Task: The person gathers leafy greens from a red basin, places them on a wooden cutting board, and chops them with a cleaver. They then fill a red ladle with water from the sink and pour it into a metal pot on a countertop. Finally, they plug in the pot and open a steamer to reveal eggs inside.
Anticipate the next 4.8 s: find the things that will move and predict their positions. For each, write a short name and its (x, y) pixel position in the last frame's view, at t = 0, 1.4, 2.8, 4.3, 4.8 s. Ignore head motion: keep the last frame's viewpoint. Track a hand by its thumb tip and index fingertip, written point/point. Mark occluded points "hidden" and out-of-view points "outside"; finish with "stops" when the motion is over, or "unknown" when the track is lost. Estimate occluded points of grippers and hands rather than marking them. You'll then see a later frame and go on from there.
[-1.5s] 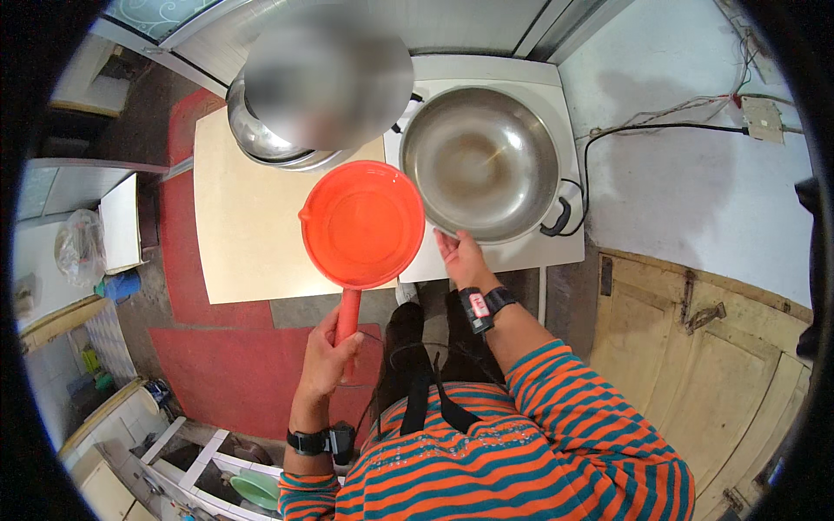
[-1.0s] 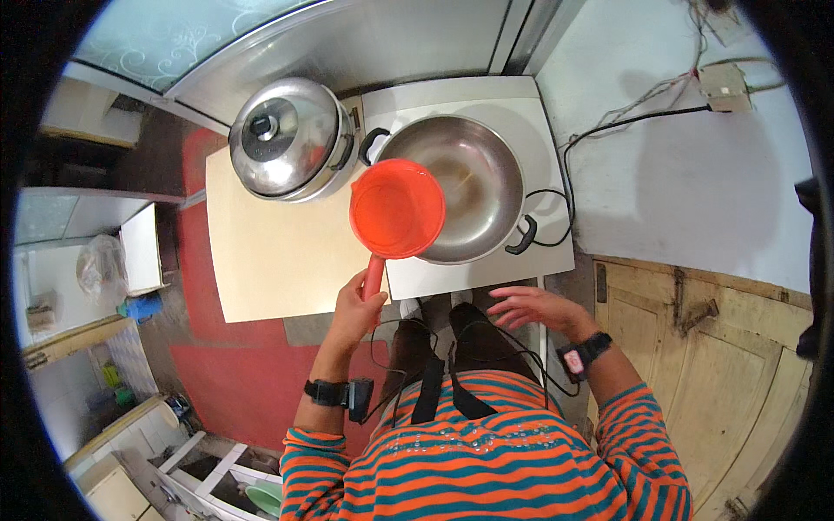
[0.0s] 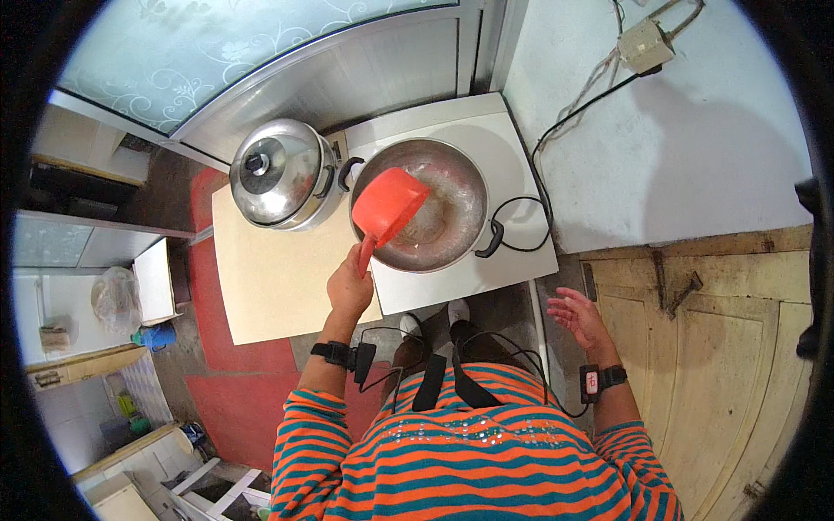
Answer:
red plastic ladle: (388, 206) (255, 492) outside hidden hidden
left hand: (365, 271)/(360, 245) (297, 509)/(297, 502) outside unknown
right hand: (566, 298)/(559, 290) (367, 348)/(367, 346) (213, 426)/(217, 426) unknown

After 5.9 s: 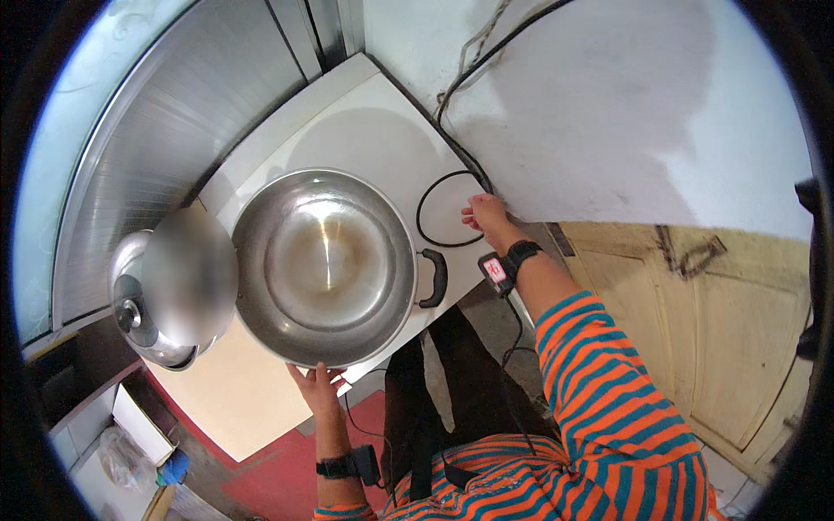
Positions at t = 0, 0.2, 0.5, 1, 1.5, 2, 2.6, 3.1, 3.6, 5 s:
steel electric pot with black handles: (325, 267) (326, 269) (331, 284) (323, 300) (319, 309) (309, 323) (306, 329) (308, 331) (308, 338) (332, 298)
black power cord: (469, 173) (464, 172) (459, 181) (465, 183) (493, 196) (497, 186) (482, 167) (484, 170) (484, 169) (484, 156)
left hand: (321, 364)/(289, 358) (318, 369)/(285, 363) (301, 378)/(270, 367) (278, 380)/(249, 363) (275, 381)/(247, 365) (276, 390)/(249, 374) (276, 392)/(249, 378) (277, 390)/(250, 377) (272, 395)/(244, 377) (287, 370)/(259, 354)
right hand: (470, 197)/(466, 201) (467, 173)/(462, 183) (455, 186)/(456, 189) (456, 189)/(461, 188) (457, 264)/(462, 250) (404, 268)/(411, 252) (398, 242)/(402, 246) (386, 250)/(385, 250) (374, 257)/(369, 258) (447, 250)/(442, 246)

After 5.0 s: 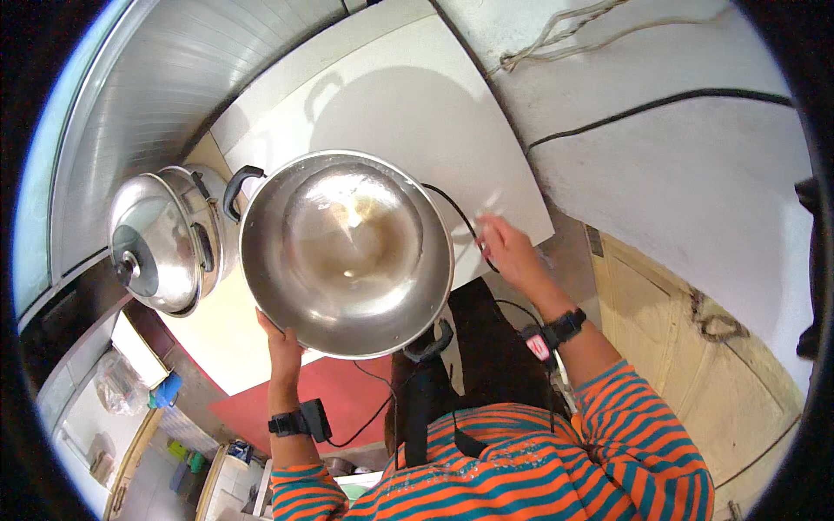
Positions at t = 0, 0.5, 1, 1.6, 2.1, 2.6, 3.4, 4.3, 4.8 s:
steel electric pot with black handles: (347, 254) (366, 230) (360, 240) stops
left hand: (290, 326)/(262, 305) (344, 321)/(327, 298) (306, 335)/(304, 320) (347, 393)/(356, 393) (331, 379)/(334, 371) (346, 407)/(339, 397) (477, 459)/(470, 454) (503, 457)/(504, 449) (507, 454)/(506, 448)
right hand: (481, 230)/(475, 222) (483, 267)/(485, 235) (761, 198)/(767, 183) unknown

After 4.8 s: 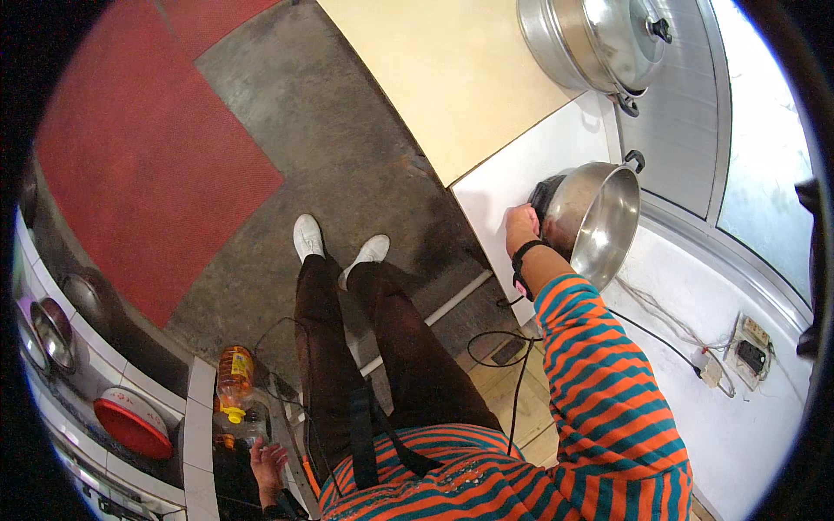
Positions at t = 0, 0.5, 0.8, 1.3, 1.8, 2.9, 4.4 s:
steel steamer tier with eggs: (580, 46) (580, 46) (580, 46) (582, 36) (590, 32) (604, 39) (680, 230)
domed steel lid with black knob: (623, 36) (623, 36) (623, 36) (593, 24) (598, 25) (628, 32) (698, 233)
left hand: (265, 447)/(258, 437) (255, 439)/(248, 429) (232, 408)/(227, 396) (164, 371)/(168, 363) (129, 295)/(138, 305) outside (713, 127)/(695, 129)
right hand: (527, 238)/(529, 226) (516, 231)/(523, 226) (492, 174)/(494, 168) (590, 103)/(585, 101) (590, 98)/(583, 88) (599, 153)/(597, 135) (607, 343)/(611, 326)

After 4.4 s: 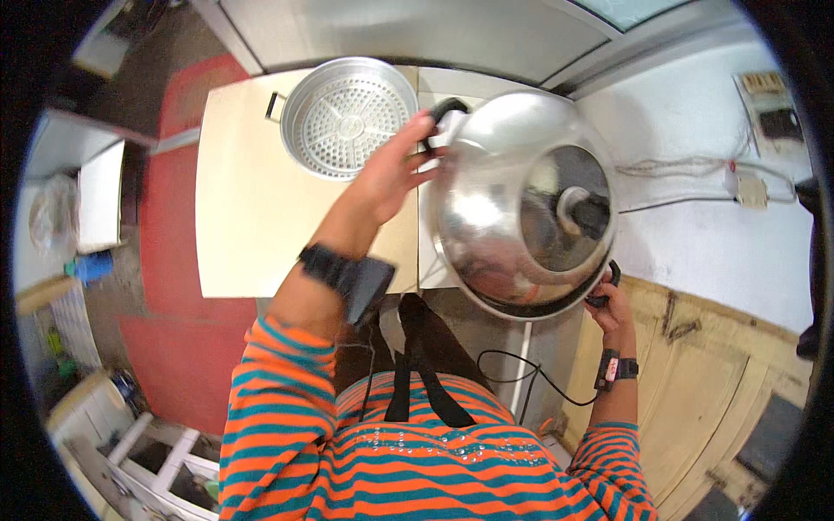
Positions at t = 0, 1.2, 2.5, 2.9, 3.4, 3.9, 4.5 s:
steel steamer tier with eggs: (515, 215) (523, 215) (535, 211) stops
domed steel lid with black knob: (528, 203) (540, 202) (471, 67) (310, 163) (350, 116) stops
left hand: (418, 120)/(433, 114) (486, 131)/(474, 128) (253, 383)/(256, 374) (288, 459)/(295, 455) (320, 448)/(327, 447) (277, 414)/(280, 410) (269, 400)/(267, 392)
right hand: (596, 290)/(594, 270) (593, 278)/(593, 269) (597, 60)/(604, 61) (335, 138)/(354, 137) (338, 104)/(365, 91) (400, 191)/(404, 168) (559, 222)/(567, 211)

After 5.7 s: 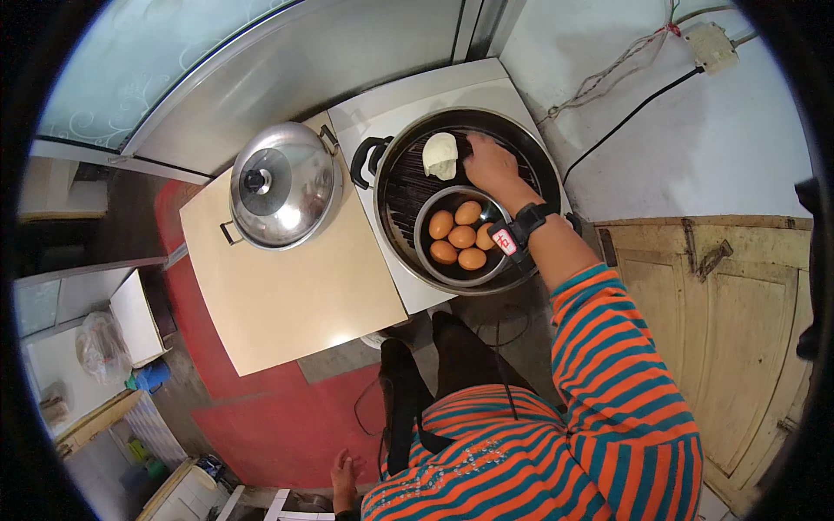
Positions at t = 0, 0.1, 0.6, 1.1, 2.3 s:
white steamed bun: (440, 155) (436, 153) (454, 143) (440, 155) hidden
left hand: (349, 459)/(345, 449) (352, 460)/(349, 451) (366, 463)/(362, 453) (361, 464)/(357, 454) (309, 501)/(309, 496)
right hand: (473, 160)/(471, 137) (437, 160)/(450, 128) (446, 147)/(465, 123) (473, 156)/(479, 143) (244, 433)/(240, 426)

